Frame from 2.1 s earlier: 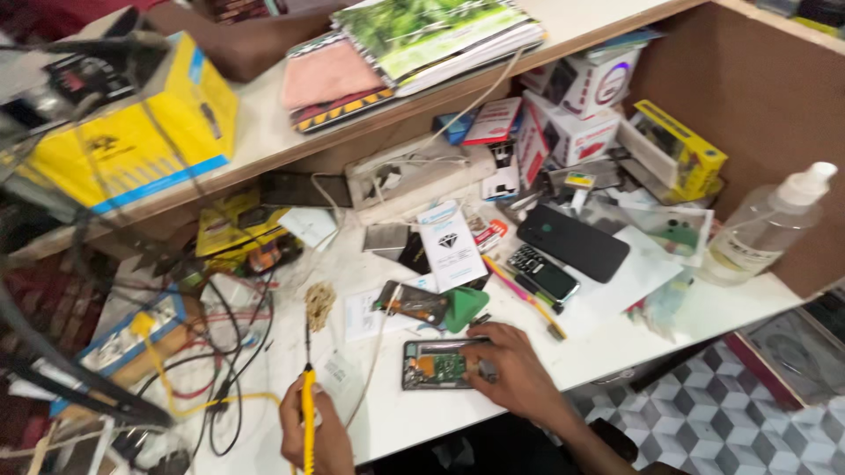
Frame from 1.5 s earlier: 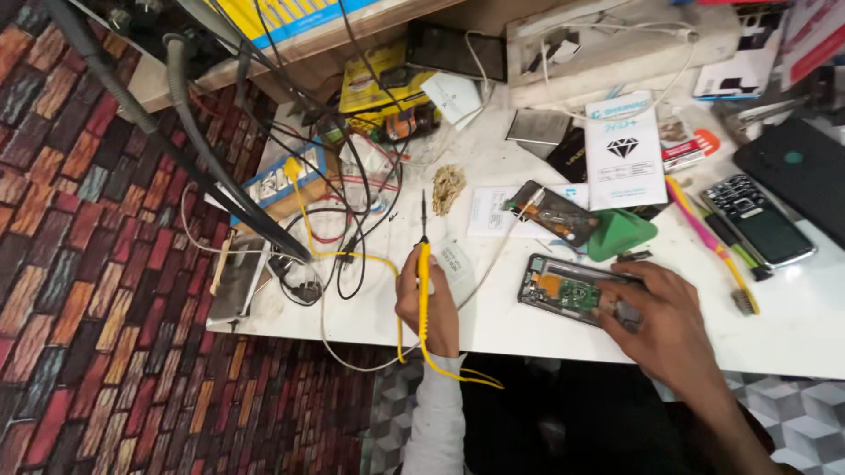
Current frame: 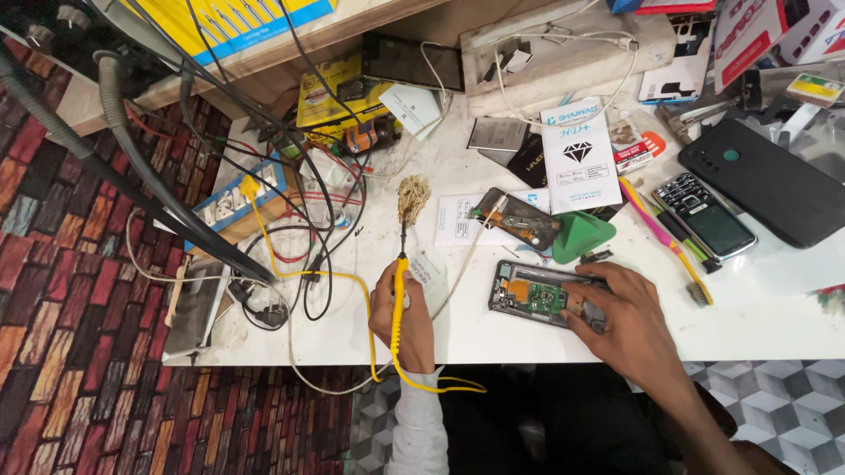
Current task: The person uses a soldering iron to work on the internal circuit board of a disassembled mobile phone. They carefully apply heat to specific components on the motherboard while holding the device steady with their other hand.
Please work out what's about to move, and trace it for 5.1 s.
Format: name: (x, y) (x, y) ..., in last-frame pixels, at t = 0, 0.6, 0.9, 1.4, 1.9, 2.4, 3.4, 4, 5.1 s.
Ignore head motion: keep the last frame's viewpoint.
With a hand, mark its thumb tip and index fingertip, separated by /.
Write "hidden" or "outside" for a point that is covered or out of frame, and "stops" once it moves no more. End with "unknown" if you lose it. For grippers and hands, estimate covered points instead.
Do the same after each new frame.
yellow soldering iron: (400, 284) (403, 293) (439, 377) (489, 396) (472, 377) (463, 367) (467, 363) (469, 363) (486, 368)
left hand: (407, 276)/(396, 262) (406, 290)/(396, 276) (441, 380)/(434, 358) (493, 397)/(485, 375) (475, 374)/(468, 360) (467, 361)/(461, 350) (468, 358)/(464, 348) (469, 360)/(467, 346) (488, 374)/(493, 346)

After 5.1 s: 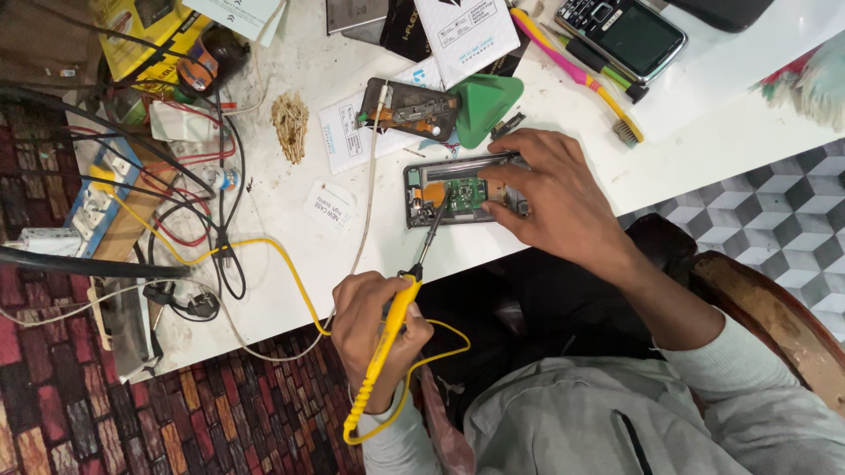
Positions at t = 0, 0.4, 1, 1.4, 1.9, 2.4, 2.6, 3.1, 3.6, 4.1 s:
yellow soldering iron: (401, 302) (405, 299) (407, 300) (406, 300) (385, 314) (426, 340) (427, 341) (434, 334) stops
left hand: (408, 305)/(401, 277) (413, 302)/(406, 275) (417, 304)/(410, 276) (414, 302)/(408, 274) (391, 314)/(382, 293) (439, 348)/(421, 319) (440, 337)/(421, 322) (443, 329)/(422, 322) (437, 326)/(420, 316) (443, 332)/(423, 322)

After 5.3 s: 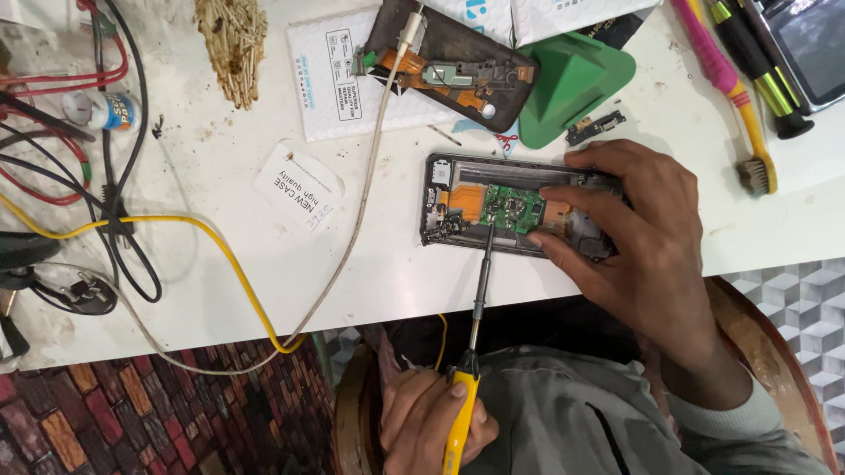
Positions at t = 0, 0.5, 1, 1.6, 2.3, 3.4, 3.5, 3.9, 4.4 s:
left hand: (471, 393)/(458, 384) (473, 392)/(460, 379) (475, 391)/(460, 377) (475, 391)/(462, 375) (476, 391)/(464, 376) (485, 387)/(472, 373) stops

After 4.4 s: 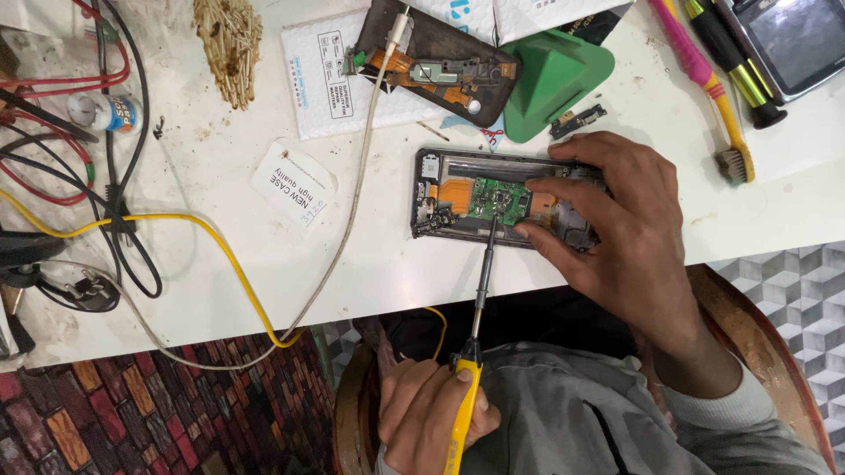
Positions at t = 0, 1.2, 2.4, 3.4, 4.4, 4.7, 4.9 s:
left hand: (474, 379)/(463, 368) (479, 361)/(467, 350) (477, 365)/(469, 354) stops

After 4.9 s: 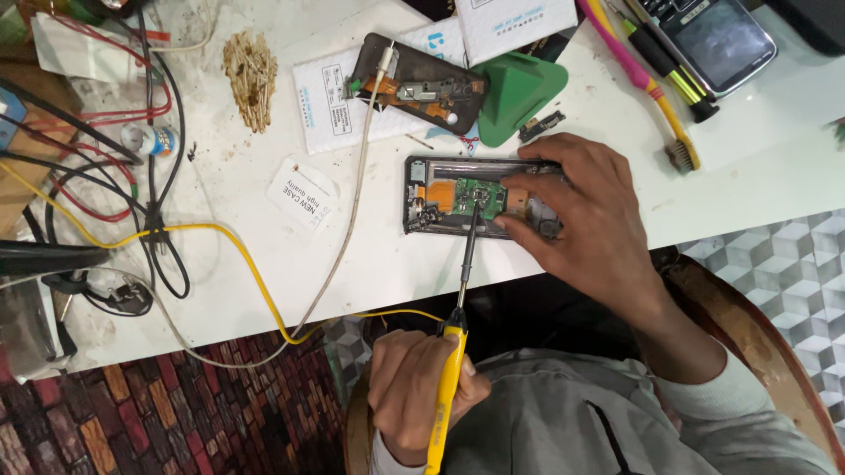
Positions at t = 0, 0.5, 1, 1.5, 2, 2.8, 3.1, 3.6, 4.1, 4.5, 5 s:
left hand: (457, 341)/(449, 332) (456, 344)/(450, 334) (461, 341)/(450, 331) (460, 342)/(451, 331) (462, 339)/(451, 328) (456, 328)/(443, 315) (452, 336)/(443, 322) (448, 327)/(441, 314) stops

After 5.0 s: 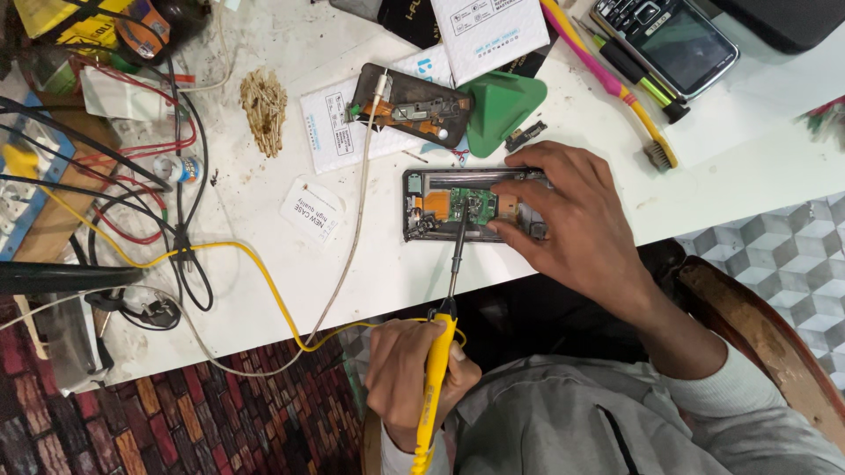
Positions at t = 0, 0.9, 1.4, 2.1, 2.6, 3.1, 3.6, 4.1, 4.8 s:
yellow soldering iron: (441, 336) (443, 333) (444, 332) (444, 339) (432, 353) (450, 339) stops
left hand: (444, 331)/(434, 317) (445, 328)/(434, 314) (446, 327)/(435, 315) (445, 332)/(434, 320) (436, 347)/(422, 334) (453, 335)/(441, 321) stops

